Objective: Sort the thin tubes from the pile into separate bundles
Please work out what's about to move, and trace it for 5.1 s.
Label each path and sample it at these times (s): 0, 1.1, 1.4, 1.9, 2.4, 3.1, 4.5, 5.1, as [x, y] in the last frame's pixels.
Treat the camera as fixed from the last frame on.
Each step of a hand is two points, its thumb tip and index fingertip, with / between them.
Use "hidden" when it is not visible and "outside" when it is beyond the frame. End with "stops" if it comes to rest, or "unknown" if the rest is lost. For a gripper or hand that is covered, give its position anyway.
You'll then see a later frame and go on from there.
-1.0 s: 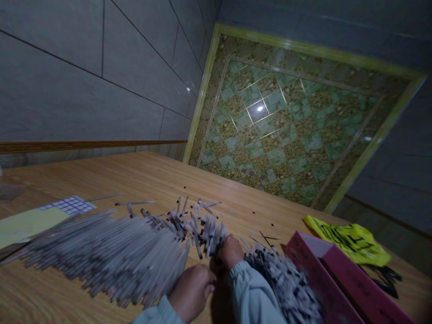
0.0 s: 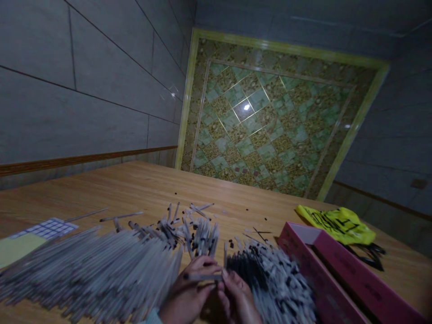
translucent pen tube: [203, 277] [202, 269] [193, 260] [209, 276] [219, 300] [202, 266] stops
left hand: [213, 282]/[223, 268] [207, 262]/[205, 268] [197, 253]/[195, 255] [216, 274]/[215, 278] [223, 296]/[225, 283] [207, 261]/[206, 266] [206, 261]/[205, 266] [204, 259]/[201, 264]
right hand: [223, 272]/[222, 276] [207, 295]/[207, 316] [216, 285]/[215, 298] [229, 277]/[222, 282] [238, 270]/[236, 280] [217, 286]/[219, 294] [216, 285]/[213, 297] [212, 293]/[217, 297]

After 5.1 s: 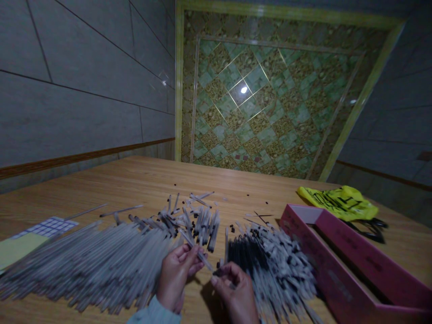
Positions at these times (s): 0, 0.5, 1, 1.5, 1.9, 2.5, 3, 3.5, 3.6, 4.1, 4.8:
translucent pen tube: [198, 253] [196, 251] [160, 230] [150, 241] hidden hidden hidden hidden hidden hidden hidden
thin dark ink refill: hidden hidden [195, 296] [227, 261] hidden hidden hidden hidden hidden hidden hidden
translucent pen tube: hidden hidden hidden hidden hidden hidden [213, 237] [212, 238] [212, 238] [224, 230] [200, 255]
left hand: [202, 246]/[200, 251] [200, 244]/[199, 249] [165, 234]/[162, 230] [158, 250]/[160, 241] [170, 247]/[171, 240] [196, 257]/[201, 253] [197, 259]/[202, 255] [199, 260]/[205, 258] [199, 260]/[205, 259] [200, 259]/[206, 259] [203, 246]/[207, 255]
right hand: [212, 277]/[218, 279] [215, 272]/[212, 280] outside [233, 278]/[239, 288] [265, 265]/[266, 275] [261, 253]/[266, 262] [262, 232]/[262, 232] [225, 230]/[223, 225] [225, 228]/[225, 225] [239, 214]/[244, 205] [217, 268]/[206, 282]

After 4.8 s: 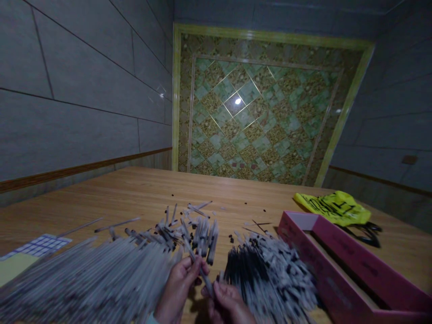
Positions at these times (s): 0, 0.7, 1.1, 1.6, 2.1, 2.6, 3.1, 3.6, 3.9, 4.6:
translucent pen tube: [199, 267] [199, 266] [197, 266] [197, 265] [190, 260] [219, 295] [205, 264] [199, 265] stops
left hand: [202, 258]/[206, 267] [209, 275]/[207, 271] [211, 271]/[206, 269] [204, 265]/[207, 269] [196, 258]/[197, 266] [221, 313]/[215, 303] [201, 269]/[201, 257] [204, 261]/[207, 263] [204, 260]/[205, 265] [204, 261]/[205, 267]
right hand: [216, 280]/[205, 297] [214, 294]/outside [206, 294]/[207, 304] [215, 285]/[200, 314] [219, 281]/[217, 294] [233, 265]/[233, 278] [227, 272]/[226, 289] [216, 282]/[218, 291] [220, 278]/[213, 293] [214, 285]/[214, 290]

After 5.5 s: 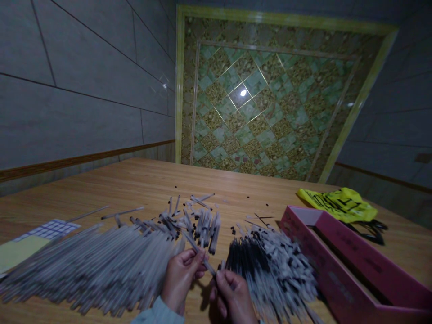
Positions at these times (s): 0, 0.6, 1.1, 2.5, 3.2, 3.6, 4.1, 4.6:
translucent pen tube: [200, 255] [200, 255] [194, 252] [155, 244] hidden hidden hidden hidden
left hand: [206, 250]/[207, 256] [206, 250]/[206, 258] [199, 246]/[197, 254] [163, 253]/[163, 245] [201, 261]/[198, 251] [195, 261]/[192, 249] stops
right hand: [219, 270]/[213, 289] [214, 278]/[217, 282] [220, 278]/[220, 283] [226, 285]/[230, 294] [244, 272]/[246, 281] [268, 238]/[268, 238] [272, 234]/[273, 234] [219, 244]/[218, 237]

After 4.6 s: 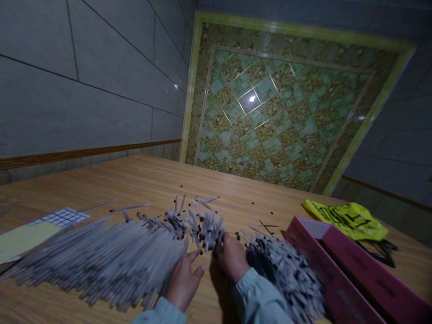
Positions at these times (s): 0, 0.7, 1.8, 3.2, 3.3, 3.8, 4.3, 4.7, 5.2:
translucent pen tube: [220, 244] hidden [227, 270] [228, 272] [228, 273] [206, 252] [207, 262] [211, 261] [211, 264]
left hand: [201, 264]/[198, 251] [202, 265]/[201, 251] [224, 274]/[237, 269] [227, 273]/[232, 273] [226, 274]/[232, 275] [208, 249]/[210, 266] [205, 250]/[202, 244] [216, 253]/[211, 251] [213, 253]/[209, 251]
right hand: [224, 248]/[223, 241] [221, 254]/[222, 251] [241, 263]/[237, 270] [239, 264]/[243, 288] [238, 264]/[241, 290] [277, 258]/[275, 251] [227, 276]/[218, 295] [227, 278]/[221, 298] [223, 279]/[221, 292]

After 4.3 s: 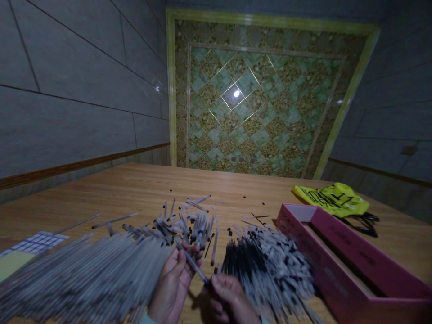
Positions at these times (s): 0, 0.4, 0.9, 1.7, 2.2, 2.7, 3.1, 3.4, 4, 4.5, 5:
translucent pen tube: [193, 264] [197, 262] [197, 265] [196, 263] [195, 263] [192, 261] [182, 257] [194, 273] [154, 241] [132, 248] hidden
thin dark ink refill: hidden hidden hidden hidden hidden hidden hidden hidden [193, 296] [211, 273] hidden
left hand: [190, 252]/[188, 247] [200, 254]/[197, 253] [198, 254]/[195, 253] [198, 254]/[196, 255] [198, 253]/[196, 253] [195, 252]/[192, 253] [187, 251]/[183, 251] [192, 250]/[190, 250] [161, 240]/[159, 236] [136, 263]/[139, 252] [186, 253]/[190, 251]
right hand: [214, 275]/[207, 295] [214, 277]/[211, 297] [209, 279]/[210, 291] [208, 285]/[212, 283] [211, 277]/[209, 302] [208, 285]/[210, 293] [218, 275]/[216, 290] [209, 289]/[209, 301] [197, 311]/[202, 320] [210, 282]/[213, 286] [247, 259]/[247, 257]

